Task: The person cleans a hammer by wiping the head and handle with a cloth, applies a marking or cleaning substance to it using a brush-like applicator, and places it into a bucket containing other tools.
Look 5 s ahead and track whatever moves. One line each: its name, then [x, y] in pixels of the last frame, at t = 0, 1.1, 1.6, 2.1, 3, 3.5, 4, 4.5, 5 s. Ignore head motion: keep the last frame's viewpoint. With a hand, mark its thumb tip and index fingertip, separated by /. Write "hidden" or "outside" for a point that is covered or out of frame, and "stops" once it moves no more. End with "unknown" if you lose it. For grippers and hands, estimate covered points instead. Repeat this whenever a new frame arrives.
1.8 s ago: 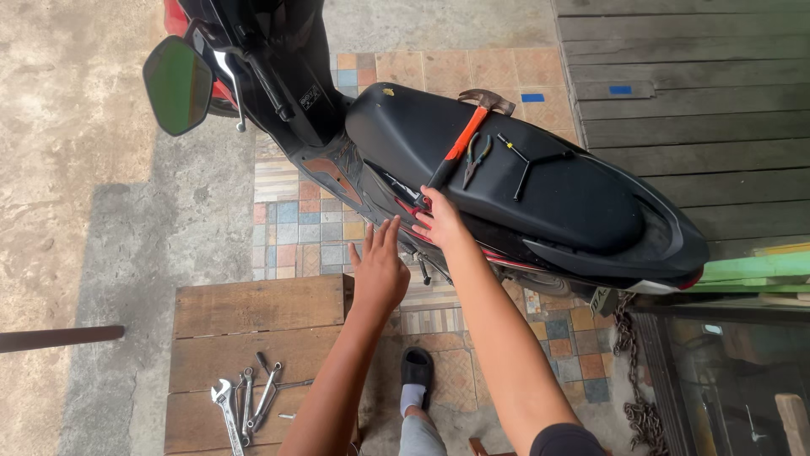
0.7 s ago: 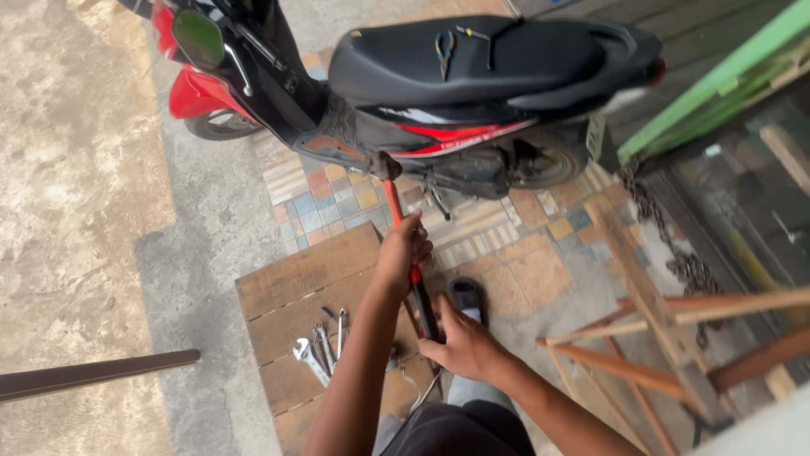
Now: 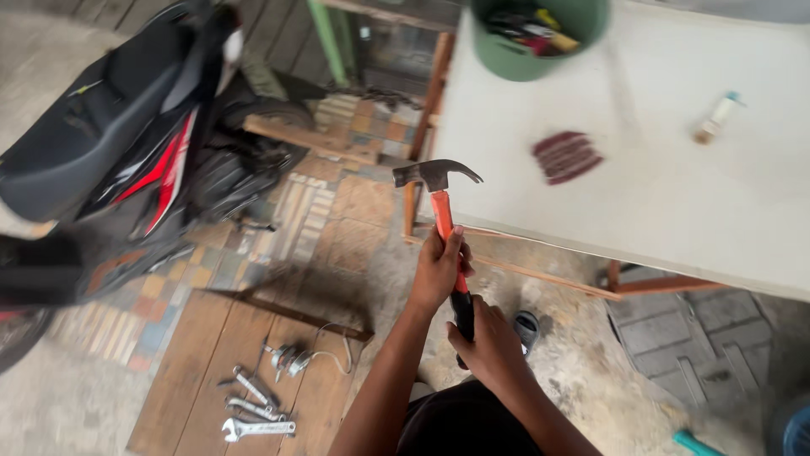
claw hammer with orange and black handle: [451, 253] [587, 197] [528, 169] [479, 172] [599, 219] [590, 224] [590, 224] [588, 221] [594, 224]
small white paintbrush with teal tip: [718, 117] [718, 117] [718, 117] [718, 117] [718, 117] [718, 117] [682, 151] [681, 172] [673, 130]
left hand: [458, 227]/[461, 236] [586, 205]/[568, 183] [535, 145]/[540, 153] [476, 149]/[484, 153] [615, 200]/[598, 201] [537, 219]/[532, 191] [609, 234]/[579, 194] [601, 243]/[579, 233] [604, 252]/[585, 242]
right hand: [451, 327]/[468, 309] [578, 239]/[584, 237] [538, 243]/[541, 227] [500, 246]/[498, 227] [599, 254]/[613, 253] [623, 213]/[630, 232] [629, 194]/[642, 198] [614, 221]/[607, 221] [621, 173]/[620, 168]

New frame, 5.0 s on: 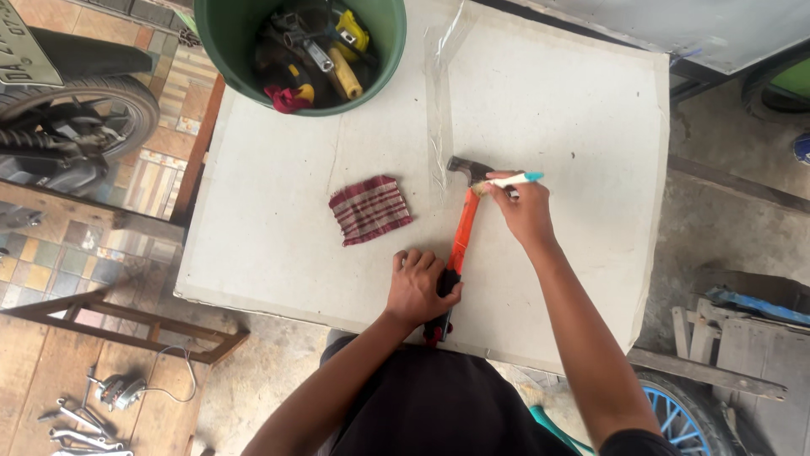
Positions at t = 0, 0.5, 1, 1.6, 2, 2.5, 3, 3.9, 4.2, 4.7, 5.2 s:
small white paintbrush with teal tip: [508, 181] [508, 189] [515, 184] [526, 159] [515, 165] [511, 157] [463, 263] [506, 211] [510, 199] [530, 165] [528, 151]
left hand: [457, 290]/[440, 276] [461, 291]/[443, 276] [463, 294]/[446, 276] [463, 295]/[445, 279] [457, 284]/[442, 267] [463, 298]/[458, 262] [445, 301]/[437, 247] [463, 284]/[438, 217] [462, 287]/[439, 214] stops
right hand: [488, 192]/[489, 183] [490, 191]/[487, 185] [491, 193]/[487, 184] [502, 159]/[498, 152] [494, 178]/[496, 172] [489, 165]/[489, 153] [440, 280]/[435, 270] [479, 223]/[473, 217] [482, 185]/[488, 182] [488, 167]/[499, 164] [498, 153]/[504, 150]

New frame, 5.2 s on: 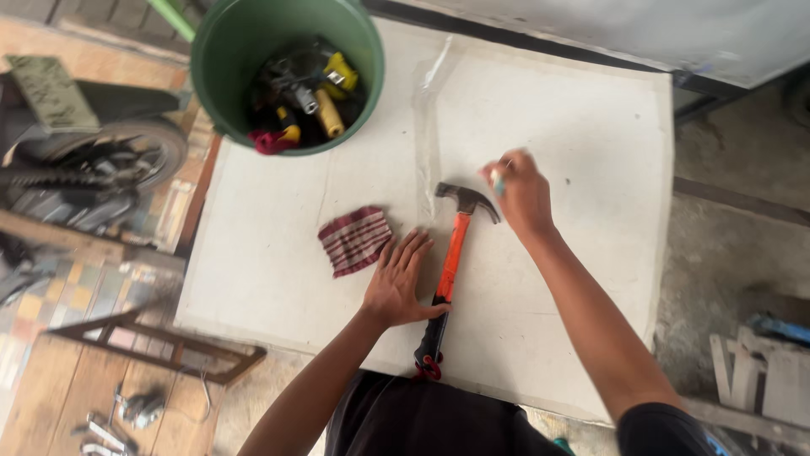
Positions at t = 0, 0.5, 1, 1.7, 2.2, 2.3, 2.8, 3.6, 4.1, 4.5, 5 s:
small white paintbrush with teal tip: [496, 180] [505, 193] [499, 204] [532, 209] [515, 200] [497, 187] [485, 188] [506, 186] [424, 231] [440, 208] [423, 209]
left hand: [450, 312]/[428, 239] [450, 311]/[455, 249] [449, 312]/[453, 247] [447, 312]/[451, 249] [442, 311]/[444, 249] [442, 312]/[444, 251] [442, 311]/[441, 240] [443, 285]/[443, 239] [441, 239]/[441, 223] [447, 223]/[446, 217] [446, 227]/[450, 214]
right hand: [480, 177]/[487, 174] [485, 187]/[485, 193] [480, 196]/[481, 199] [506, 197]/[509, 200] [493, 194]/[497, 200] [472, 183]/[475, 188] [471, 186]/[473, 193] [489, 190]/[493, 198] [443, 247]/[443, 215] [437, 262]/[451, 222] [440, 259]/[448, 221]

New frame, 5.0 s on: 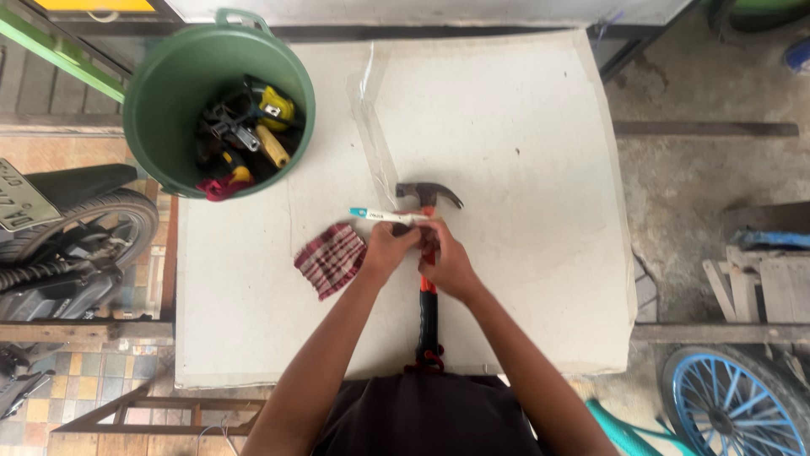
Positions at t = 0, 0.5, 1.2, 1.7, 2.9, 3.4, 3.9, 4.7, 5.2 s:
claw hammer with orange and black handle: [428, 271] [425, 273] [425, 272] [424, 269] [423, 264] [425, 266] [427, 270] [422, 258] [424, 248]
small white paintbrush with teal tip: [392, 217] [391, 199] [377, 191] [389, 189] [350, 194] [361, 201] [365, 204] [402, 387] [396, 381]
left hand: [419, 227]/[420, 214] [414, 190]/[405, 196] [400, 182]/[392, 189] [412, 182]/[403, 190] [372, 182]/[364, 191] [387, 188]/[378, 198] [390, 186]/[380, 193] [395, 366]/[426, 349] [395, 361]/[421, 365]
right hand: [421, 260]/[418, 222] [416, 270]/[415, 253] [416, 269]/[415, 253] [417, 269]/[415, 252] [429, 265]/[434, 248] [439, 266]/[438, 248] [445, 267]/[441, 244] [443, 267]/[429, 237] [439, 282]/[424, 254]

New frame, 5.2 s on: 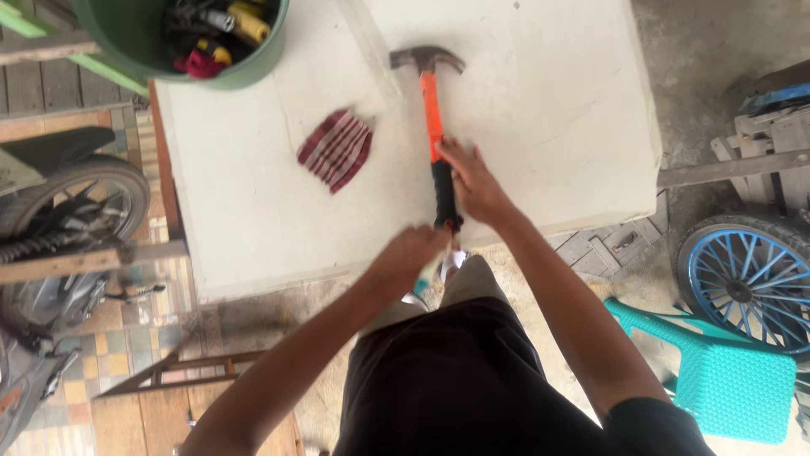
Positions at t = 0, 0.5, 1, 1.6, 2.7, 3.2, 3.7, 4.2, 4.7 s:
claw hammer with orange and black handle: [435, 139] [432, 137] [437, 138] [434, 136] [434, 148] [439, 145] [474, 129] [478, 139] [474, 147]
small white paintbrush with teal tip: [430, 266] [429, 229] [436, 200] [441, 197] [426, 273] [378, 211] [433, 128] [454, 113] [443, 97]
left hand: [425, 249]/[453, 244] [431, 232]/[438, 216] [435, 203]/[442, 192] [435, 201]/[444, 182] [434, 275]/[431, 269] [404, 200]/[394, 195] [464, 129]/[459, 123] [478, 135]/[471, 136] [454, 115]/[447, 109]
right hand: [457, 168]/[436, 140] [453, 168]/[435, 143] [462, 168]/[440, 146] [460, 162]/[437, 143] [435, 185]/[439, 151] [437, 175]/[448, 145] [492, 155]/[475, 142] [507, 162]/[481, 163] [486, 194]/[492, 165]

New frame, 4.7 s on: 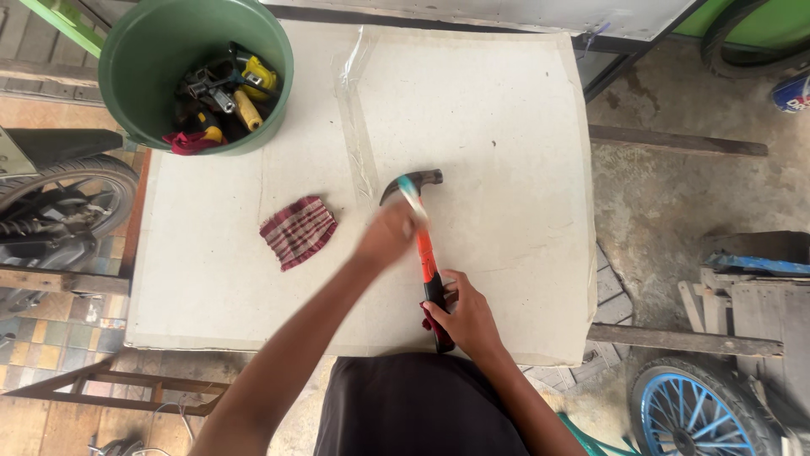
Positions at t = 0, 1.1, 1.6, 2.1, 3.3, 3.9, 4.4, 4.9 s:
small white paintbrush with teal tip: [414, 203] [413, 188] [431, 247] [435, 240] [409, 175] [403, 192] [427, 200] [416, 173]
left hand: [419, 221]/[416, 214] [417, 202]/[407, 199] [432, 262]/[420, 256] [433, 255]/[420, 251] [411, 179]/[400, 183] [404, 206]/[396, 202] [425, 218]/[416, 213] [416, 188]/[412, 180]
right hand: [425, 306]/[441, 277] [431, 303]/[453, 265] stops

